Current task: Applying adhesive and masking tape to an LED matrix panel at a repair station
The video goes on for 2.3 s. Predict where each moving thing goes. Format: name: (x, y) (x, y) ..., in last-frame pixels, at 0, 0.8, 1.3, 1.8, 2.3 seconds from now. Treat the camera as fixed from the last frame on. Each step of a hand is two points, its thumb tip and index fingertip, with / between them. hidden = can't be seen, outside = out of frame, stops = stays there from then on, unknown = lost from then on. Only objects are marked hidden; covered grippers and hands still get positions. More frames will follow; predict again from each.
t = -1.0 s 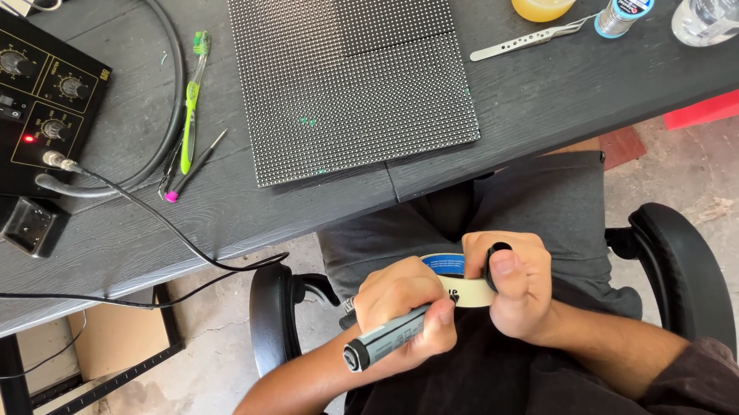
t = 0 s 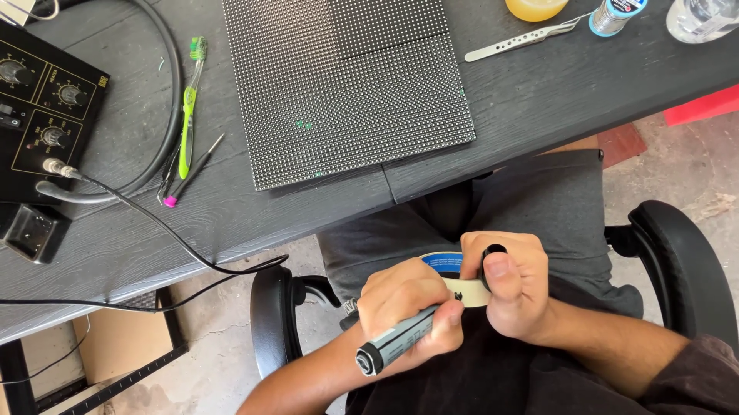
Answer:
grey marker pen: (400, 339) (345, 280) (385, 263) (429, 270) (603, 134)
black marker cap: (493, 259) (491, 251) (457, 259) hidden hidden
roll of masking tape: (455, 279) (453, 272) (444, 284) (453, 295) (505, 265)
left hand: (456, 299)/(443, 300) (401, 266)/(394, 242) (412, 266)/(416, 249) (459, 271)/(445, 270) (484, 300)/(480, 271)
right hand: (494, 256)/(472, 289) (502, 253)/(468, 274) (460, 278)/(444, 272) (456, 290)/(443, 283) (580, 192)/(537, 217)

